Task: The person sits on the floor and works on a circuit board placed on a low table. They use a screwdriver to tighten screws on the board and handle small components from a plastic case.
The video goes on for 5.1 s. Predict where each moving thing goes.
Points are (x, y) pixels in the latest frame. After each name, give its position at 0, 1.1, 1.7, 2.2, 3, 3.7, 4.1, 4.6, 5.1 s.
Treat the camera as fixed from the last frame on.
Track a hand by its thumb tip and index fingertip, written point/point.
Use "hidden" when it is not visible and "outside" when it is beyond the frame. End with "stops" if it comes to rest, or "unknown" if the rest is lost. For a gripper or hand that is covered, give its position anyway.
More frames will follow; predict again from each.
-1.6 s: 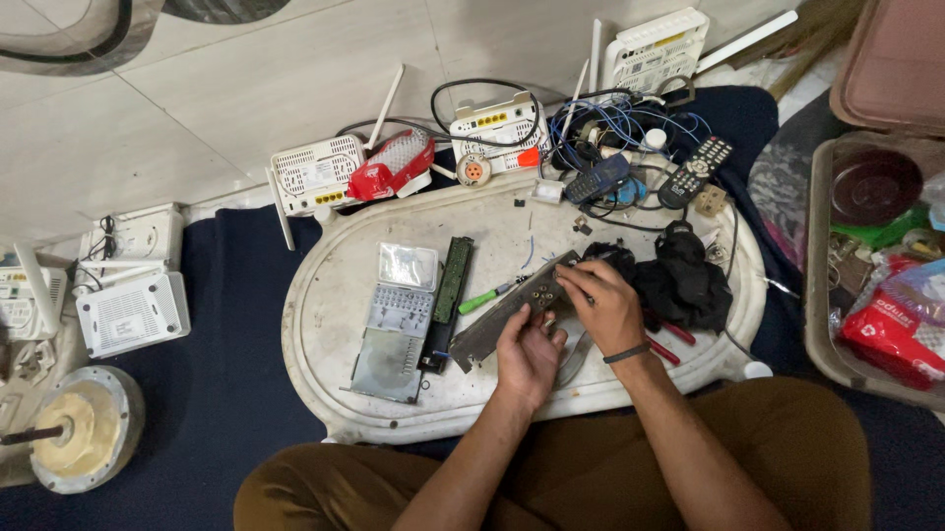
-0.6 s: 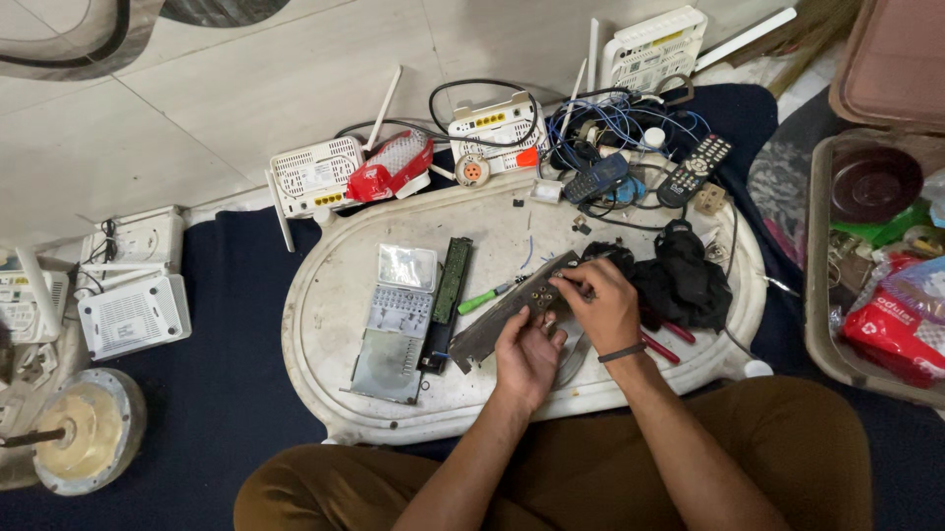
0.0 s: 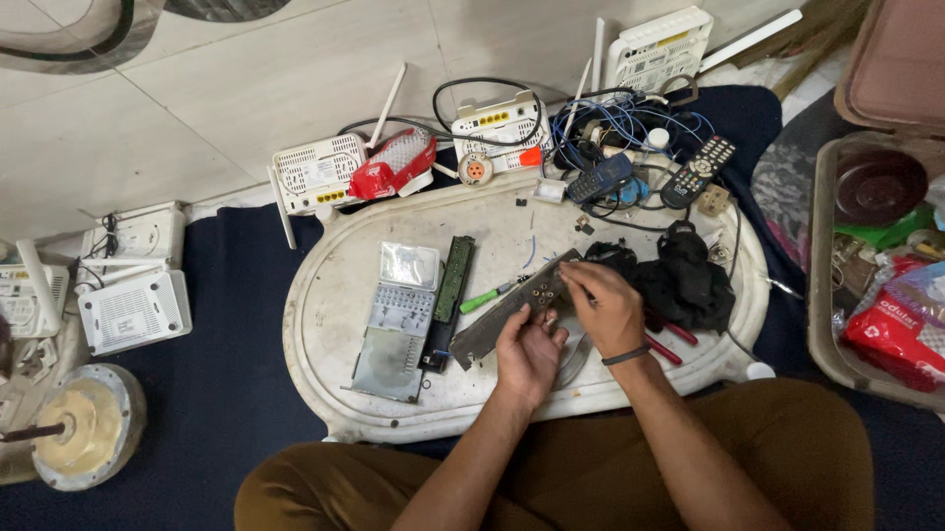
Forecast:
right hand: (569, 277)/(566, 264) (563, 277)/(569, 262) (561, 279)/(567, 266) (561, 278)/(560, 261) (557, 278)/(568, 270) (581, 262)/(584, 247) (575, 269)/(575, 253) stops

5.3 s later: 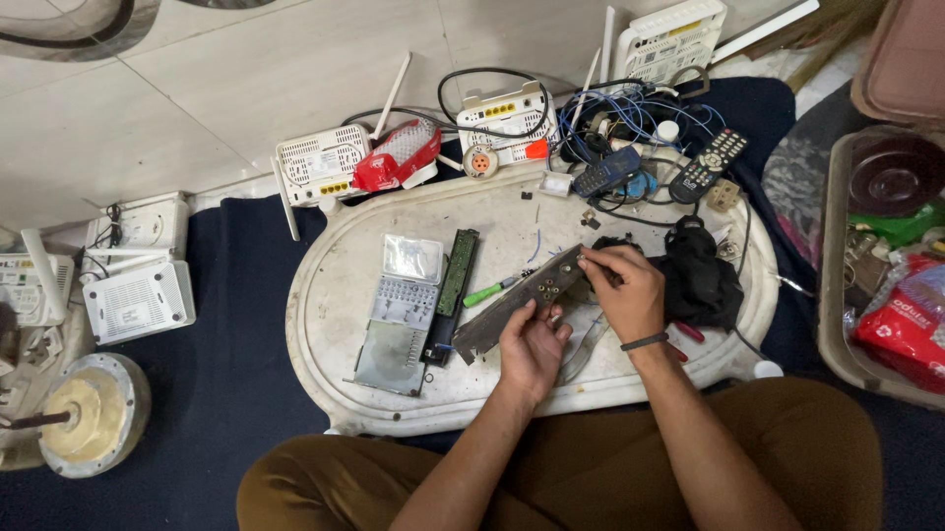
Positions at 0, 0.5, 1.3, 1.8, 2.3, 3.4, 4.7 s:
left hand: (531, 301)/(541, 299) (532, 302)/(544, 301) (525, 293)/(546, 289) (525, 286)/(543, 285) (532, 291)/(545, 291) (519, 283)/(538, 288) (526, 283)/(538, 290)
right hand: (584, 261)/(587, 245) (584, 261)/(588, 251) (586, 258)/(584, 249) (585, 259)/(585, 254) (584, 257)/(586, 254) (616, 261)/(605, 265) (595, 283)/(588, 267)

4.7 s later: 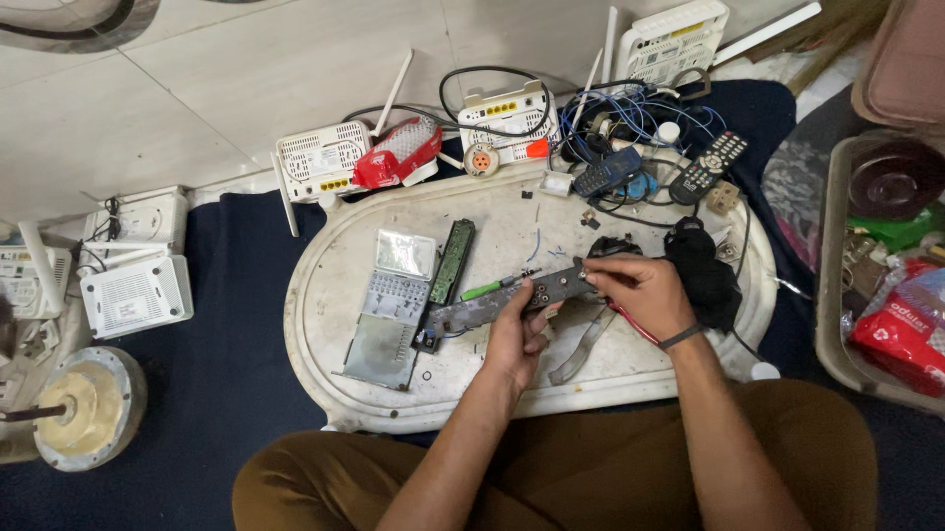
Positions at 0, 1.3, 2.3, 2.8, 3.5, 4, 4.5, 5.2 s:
left hand: (526, 282)/(538, 288) (528, 282)/(539, 289) (523, 278)/(539, 285) (531, 281)/(560, 283) (519, 276)/(547, 279) (509, 273)/(537, 269) (528, 288)/(553, 297) (529, 295)/(551, 294)
right hand: (594, 282)/(588, 266) (586, 281)/(584, 266) (582, 273)/(587, 265) (588, 263)/(594, 254) (623, 252)/(622, 251) (576, 320)/(574, 311) (571, 275)/(560, 290) (580, 269)/(572, 273)

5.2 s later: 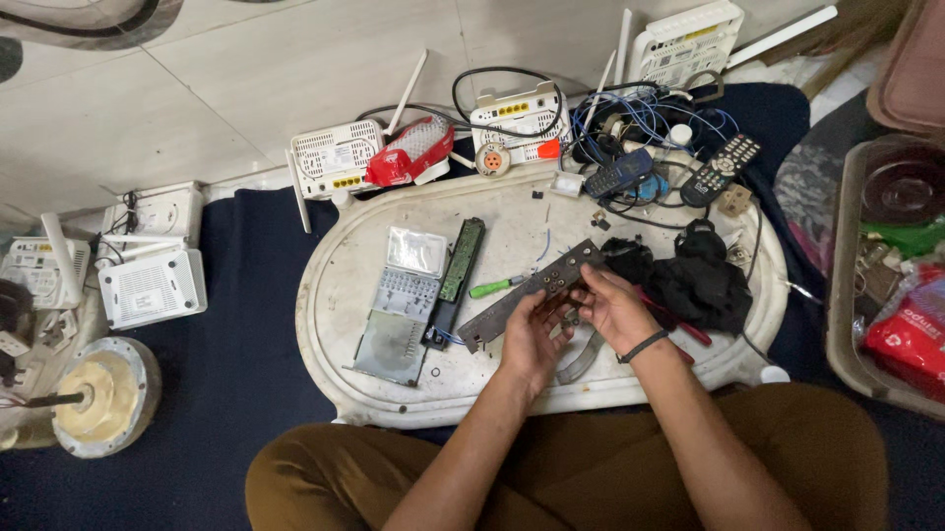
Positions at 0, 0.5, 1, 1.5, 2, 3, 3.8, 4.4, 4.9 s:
dark metal chassis with circuit board: (530, 294) (531, 295) (539, 292) (541, 283) (554, 289) (564, 285) (574, 280) stops
clear plastic screw case with hinged lid: (412, 271) (412, 271) (412, 271) (412, 271) (417, 269) (439, 280) (474, 278) stops
left hand: (537, 294)/(559, 293) (544, 293)/(560, 296) (573, 325)/(583, 320) (455, 258)/(463, 267) (441, 295)/(435, 290) (464, 299)/(459, 298) (498, 316)/(497, 309) (474, 297)/(471, 293) (480, 296)/(473, 295)
right hand: (589, 268)/(580, 272) (591, 270)/(579, 268) (599, 268)/(589, 266) (595, 267)/(592, 267) (613, 262)/(604, 258) (623, 256)/(617, 256) (638, 253)/(632, 250) stops

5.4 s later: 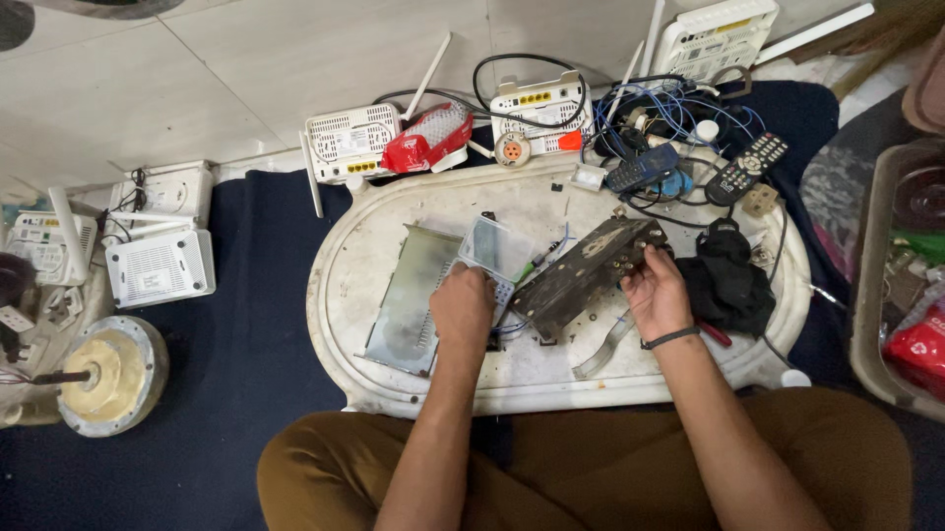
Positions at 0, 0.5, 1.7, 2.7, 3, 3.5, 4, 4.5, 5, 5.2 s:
left hand: (490, 282)/(478, 287) (481, 287)/(480, 288) (487, 277)/(478, 284) (475, 272)/(468, 273) (479, 277)/(478, 272) stops

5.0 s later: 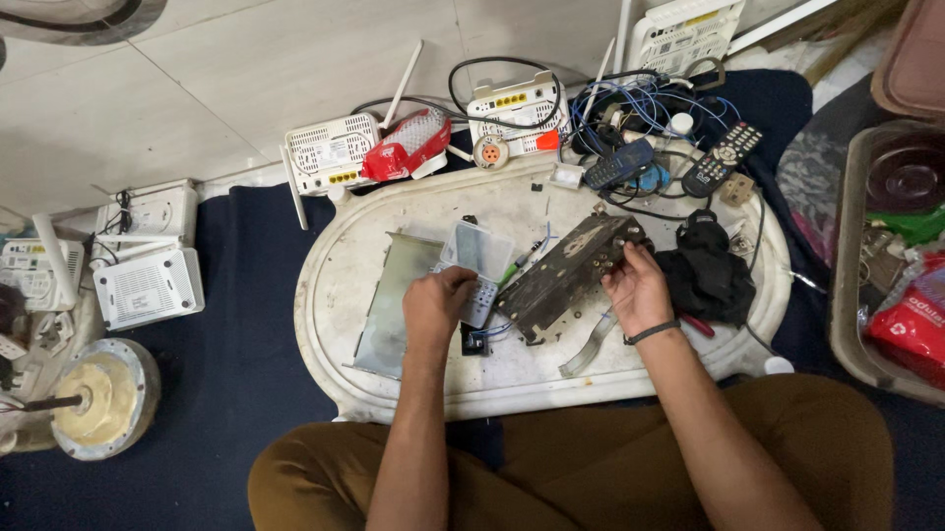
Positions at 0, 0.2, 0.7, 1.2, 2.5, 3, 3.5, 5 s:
dark metal chassis with circuit board: (567, 274) (567, 274) (564, 275) (572, 286) (554, 290) (550, 297) stops
left hand: (474, 282)/(470, 276) (470, 278)/(468, 273) (489, 272)/(489, 263) (509, 265)/(512, 255) (562, 259)/(567, 239) (564, 260)/(566, 243) (564, 261)/(568, 246) (560, 262)/(558, 237)
right hand: (629, 246)/(627, 243) (629, 246)/(626, 244) (622, 244)/(615, 240) (618, 242)/(614, 244) (579, 266)/(573, 272) (578, 265)/(574, 267) (596, 257)/(585, 268) (576, 264)/(574, 249)

